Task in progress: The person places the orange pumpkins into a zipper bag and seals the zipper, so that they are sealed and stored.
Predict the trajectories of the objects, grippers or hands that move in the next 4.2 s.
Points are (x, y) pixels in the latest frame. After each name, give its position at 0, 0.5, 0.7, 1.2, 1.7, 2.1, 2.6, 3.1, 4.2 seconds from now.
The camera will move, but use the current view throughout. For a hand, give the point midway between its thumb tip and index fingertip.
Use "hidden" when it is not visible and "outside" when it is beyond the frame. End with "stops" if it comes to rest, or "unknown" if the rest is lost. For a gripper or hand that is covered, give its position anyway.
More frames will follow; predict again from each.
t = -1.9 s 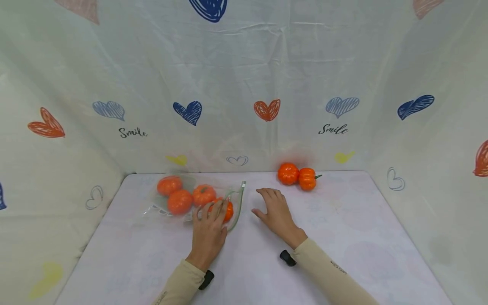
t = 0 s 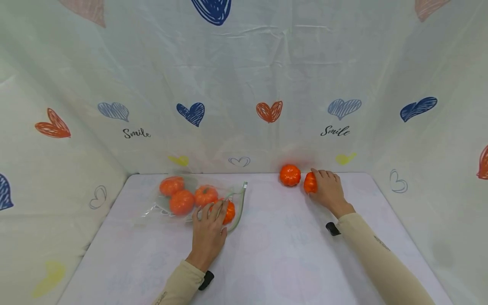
small orange pumpkin: (312, 182) (310, 189) (302, 194) (270, 207) (249, 206) (244, 205) (239, 204) (237, 204) (230, 198)
right hand: (311, 182) (310, 191) (302, 196) (271, 210) (249, 209) (243, 207) (237, 207) (231, 207) (230, 204)

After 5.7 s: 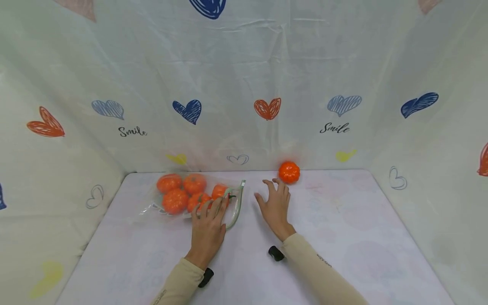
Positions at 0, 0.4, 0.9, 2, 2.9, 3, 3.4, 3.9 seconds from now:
small orange pumpkin: (289, 172) (289, 172) (288, 172) (288, 174) (263, 199) (258, 202) (242, 212) (232, 213)
right hand: (257, 189) (284, 179) (290, 176) (290, 176) (264, 202) (259, 205) (243, 215) (230, 215)

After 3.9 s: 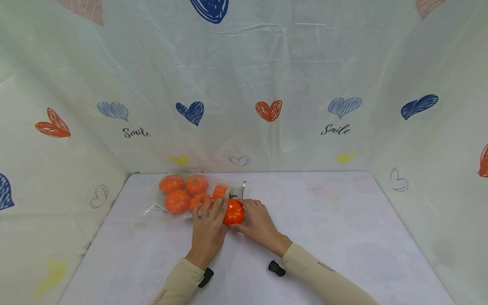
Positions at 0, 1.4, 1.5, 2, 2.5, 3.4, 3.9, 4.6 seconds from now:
small orange pumpkin: (233, 213) (226, 209) (226, 209) (224, 208) stops
left hand: (223, 214) (224, 215) (224, 215) (224, 216) (224, 217) (232, 224) (226, 190) (234, 181)
right hand: (231, 215) (224, 212) (224, 213) (225, 212) (232, 212) (250, 199) (250, 192) (245, 189)

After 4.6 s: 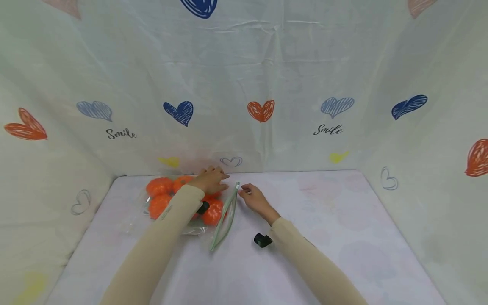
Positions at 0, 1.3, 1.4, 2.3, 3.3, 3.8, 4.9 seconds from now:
left hand: (225, 183) (229, 189) (229, 189) (228, 186) (220, 174) (218, 169) (213, 164)
right hand: (237, 191) (231, 192) (230, 192) (230, 192) (229, 210) (232, 221) (235, 249)

